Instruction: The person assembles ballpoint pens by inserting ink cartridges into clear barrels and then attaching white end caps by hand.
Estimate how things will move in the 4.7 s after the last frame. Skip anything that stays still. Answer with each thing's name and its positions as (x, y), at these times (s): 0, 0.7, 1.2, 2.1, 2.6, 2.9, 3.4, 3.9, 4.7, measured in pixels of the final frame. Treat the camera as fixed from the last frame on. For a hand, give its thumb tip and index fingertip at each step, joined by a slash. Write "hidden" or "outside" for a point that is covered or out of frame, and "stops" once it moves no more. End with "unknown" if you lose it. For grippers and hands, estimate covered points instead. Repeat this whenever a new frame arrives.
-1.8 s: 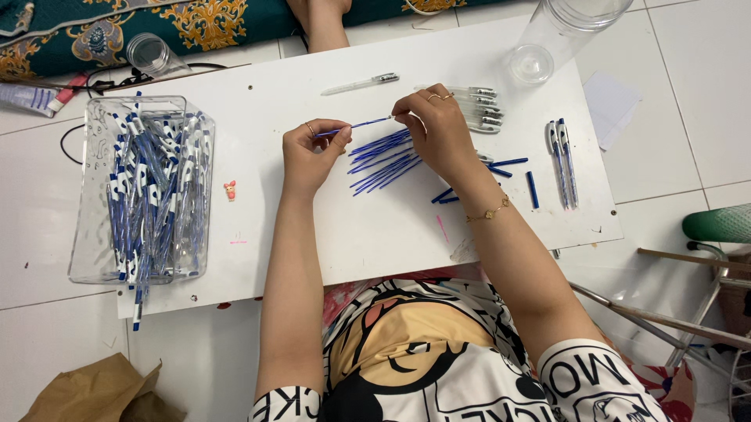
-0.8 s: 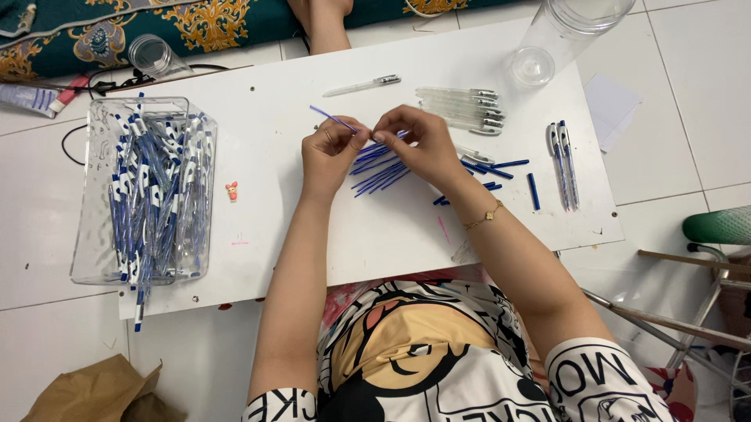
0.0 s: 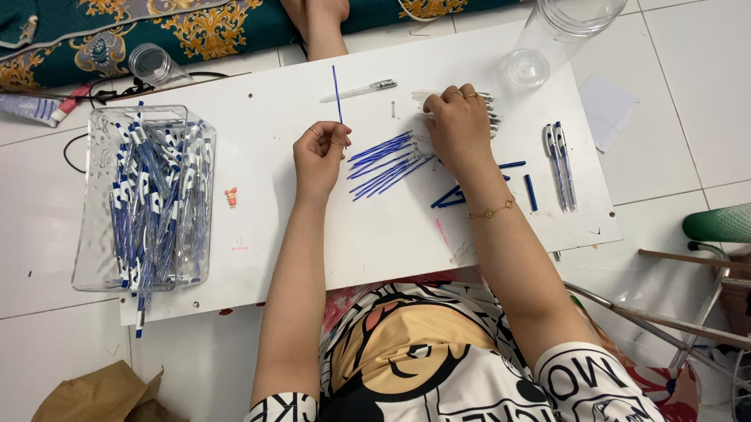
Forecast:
thin blue ink refill: (339, 103) (306, 102) (310, 103) (311, 104) (284, 119) (282, 118) (296, 120) (291, 111) (299, 117)
clear pen barrel with white clip: hidden hidden hidden (445, 100) (378, 115) (377, 112) (370, 117) (362, 132) (310, 171)
small metal spring: (393, 109) (319, 112) hidden hidden (359, 146) stops
left hand: (342, 125)/(346, 130) (309, 121)/(307, 127) (316, 117)/(315, 128) (323, 121)/(329, 130) (314, 119)/(310, 121) (311, 118)/(309, 117) (322, 118)/(324, 115) (312, 114)/(319, 112) (298, 115)/(308, 129)
right hand: (434, 120)/(430, 109) (431, 105)/(428, 99) (422, 96)/(416, 97) (467, 59)/(434, 61) (392, 99)/(383, 109) (393, 95)/(383, 105) (376, 112)/(374, 113) (355, 136)/(360, 132) (446, 70)/(437, 90)

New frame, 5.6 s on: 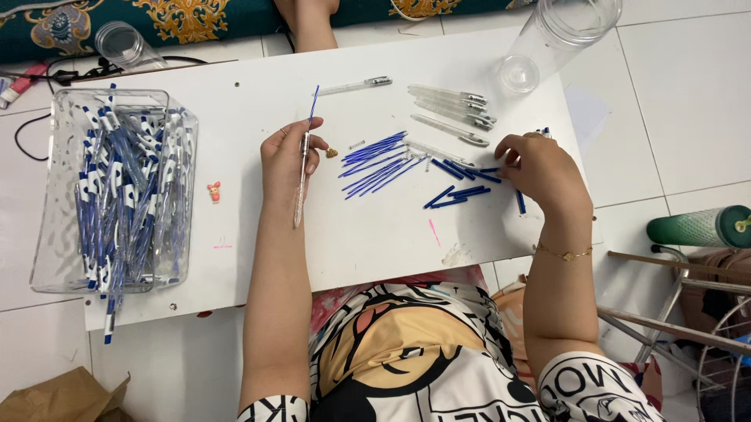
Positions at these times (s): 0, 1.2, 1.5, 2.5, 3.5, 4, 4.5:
thin blue ink refill: (311, 117) (362, 138) (361, 137) (365, 148) (338, 183) (338, 182) (344, 176)
clear pen barrel with white clip: (302, 179) (321, 194) (322, 193) (328, 197) (334, 189) (337, 185) (343, 178)
short blue pen plunger tube: (488, 170) (412, 104) (412, 107) (397, 122) (370, 135) (368, 130) (381, 120)
left hand: (307, 122)/(317, 120) (355, 144)/(363, 155) (354, 143)/(362, 152) (364, 144)/(374, 155) (361, 138)/(357, 114) (360, 135)/(357, 110) (366, 142)/(362, 117)
right hand: (509, 175)/(499, 157) (410, 105)/(397, 102) (409, 108)/(396, 105) (402, 123)/(384, 123) (363, 151)/(369, 113) (364, 133)/(364, 115) (368, 131)/(373, 117)

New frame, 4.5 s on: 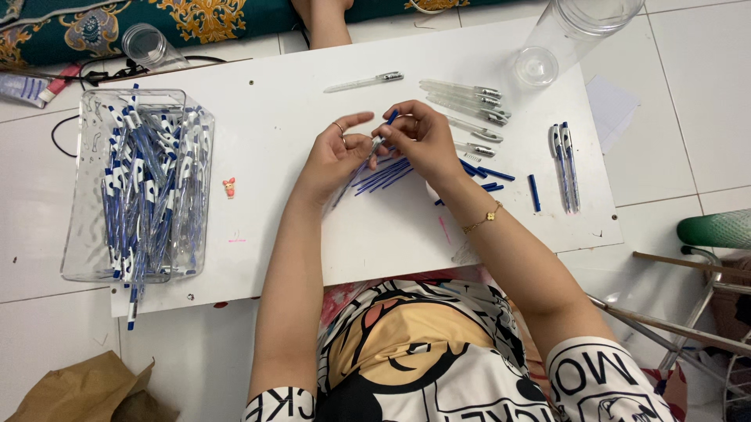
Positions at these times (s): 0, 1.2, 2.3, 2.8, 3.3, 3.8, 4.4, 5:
thin blue ink refill: (354, 176) hidden (368, 125) (367, 123) (365, 122) (366, 123) hidden hidden
clear pen barrel with white clip: (353, 177) (338, 137) (325, 134) (325, 133) (324, 133) (324, 134) (336, 133) (345, 138)
short blue pen plunger tube: (390, 120) (388, 142) (401, 119) (406, 113) (404, 114) (404, 115) (393, 124) (390, 128)
left hand: (376, 141)/(373, 115) (375, 136)/(375, 135) (358, 129)/(344, 132) (356, 128)/(341, 131) (353, 126)/(342, 130) (358, 127)/(343, 130) (369, 127)/(360, 121) (377, 131)/(360, 110)
right hand: (379, 129)/(384, 115) (382, 146)/(377, 143) (401, 117)/(400, 111) (407, 114)/(408, 105) (405, 114)/(405, 107) (402, 114)/(403, 108) (391, 127)/(390, 119) (384, 132)/(376, 100)

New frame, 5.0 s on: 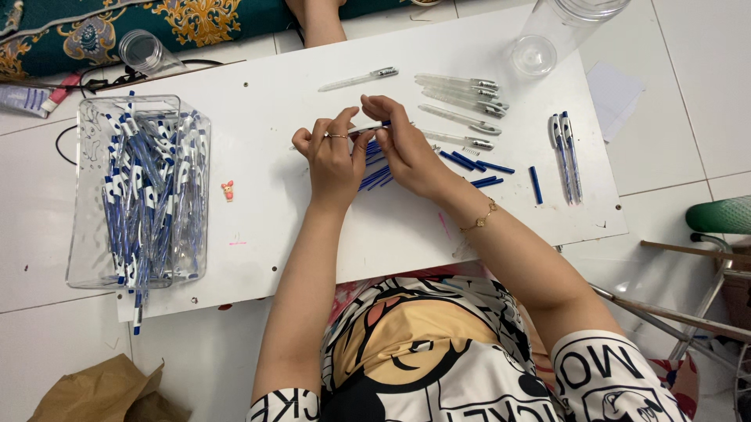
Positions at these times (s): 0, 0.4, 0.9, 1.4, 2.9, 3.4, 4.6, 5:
clear pen barrel with white clip: (340, 136) (336, 138) (337, 141) (349, 131) (360, 131) (356, 130) hidden hidden
short blue pen plunger tube: (385, 124) (385, 121) (384, 118) (384, 115) (398, 112) (394, 114) hidden hidden
small metal spring: hidden hidden hidden hidden hidden hidden (364, 140) (358, 126)
left hand: (373, 128)/(354, 108) (367, 127)/(362, 125) (367, 125)/(365, 124) (364, 125)/(346, 98) (371, 129)/(367, 118) (367, 127)/(364, 118) (301, 122)/(297, 114) (363, 136)/(363, 135)
right hand: (379, 129)/(370, 96) (369, 144)/(385, 84) (364, 150)/(385, 85) (391, 111)/(390, 108) (398, 106)/(399, 96) (393, 111)/(395, 99) (396, 134)/(389, 125) (395, 137)/(392, 137)

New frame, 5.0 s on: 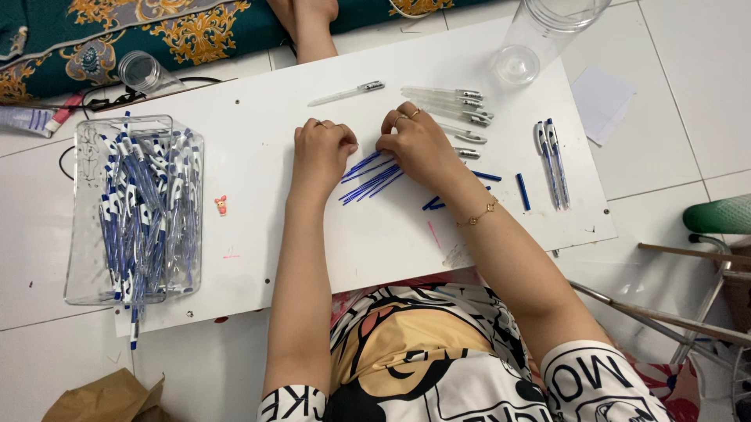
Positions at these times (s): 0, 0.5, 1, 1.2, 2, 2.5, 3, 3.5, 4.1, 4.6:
thin blue ink refill: (366, 161) (383, 118) (432, 72) (418, 87) (409, 101) (409, 96) (389, 108) (360, 98) (373, 107) (366, 110)
short blue pen plunger tube: (522, 192) (522, 192) (522, 192) (522, 192) (522, 192) (522, 192) (522, 192) (524, 191) (496, 132) (403, 88)
small metal spring: (346, 137) (336, 119) hidden hidden hidden hidden hidden hidden hidden hidden
left hand: (353, 146)/(353, 145) (331, 120)/(329, 114) (380, 136)/(381, 132) (385, 138)/(384, 134) (382, 136)/(381, 132) (383, 136)/(381, 133) (377, 134)/(376, 130) (361, 126)/(362, 121) (358, 127)/(360, 127) (343, 130)/(346, 124)
right hand: (384, 146)/(381, 146) (408, 106)/(406, 108) (413, 100)/(406, 101) (401, 108)/(396, 109) (387, 118)/(384, 118) (389, 117)/(384, 119) (373, 132)/(376, 127) (527, 190)/(543, 183) (511, 148)/(516, 139) (407, 89)/(401, 87)

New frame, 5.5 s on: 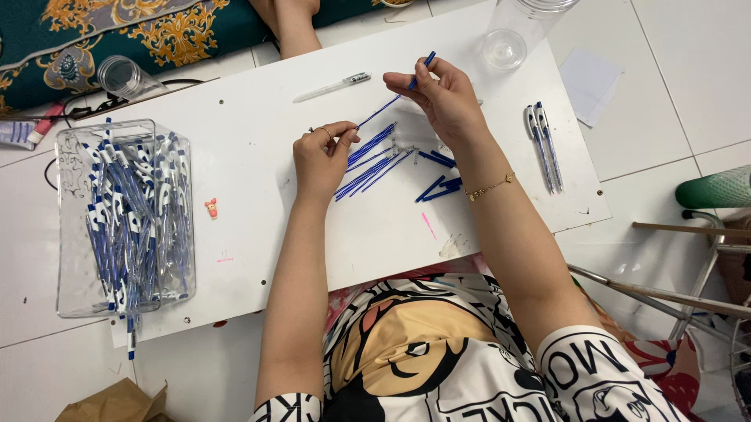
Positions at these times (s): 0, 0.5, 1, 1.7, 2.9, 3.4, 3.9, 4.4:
thin blue ink refill: (377, 113) (379, 111) (377, 114) (353, 107) (290, 100) (285, 104) (277, 104) (273, 103)
short blue pen plunger tube: (422, 70) (413, 74) (398, 85) (345, 70) (243, 70) (227, 85) (217, 87) (214, 79)
clear pen barrel with white clip: hidden hidden hidden hidden (386, 108) (369, 111) (363, 109) (357, 111)
left hand: (353, 132)/(356, 129) (354, 132)/(357, 129) (363, 139)/(364, 138) (362, 133)/(357, 130) (316, 112)/(313, 112) (308, 109)/(305, 109) (301, 107)/(297, 107) (299, 106)/(294, 107)
right hand: (417, 62)/(416, 74) (405, 69)/(404, 79) (383, 90)/(391, 94) (421, 83)/(424, 84) (402, 87)/(397, 93) (382, 95)/(382, 99) (378, 96)/(380, 102) (373, 100)/(375, 106)

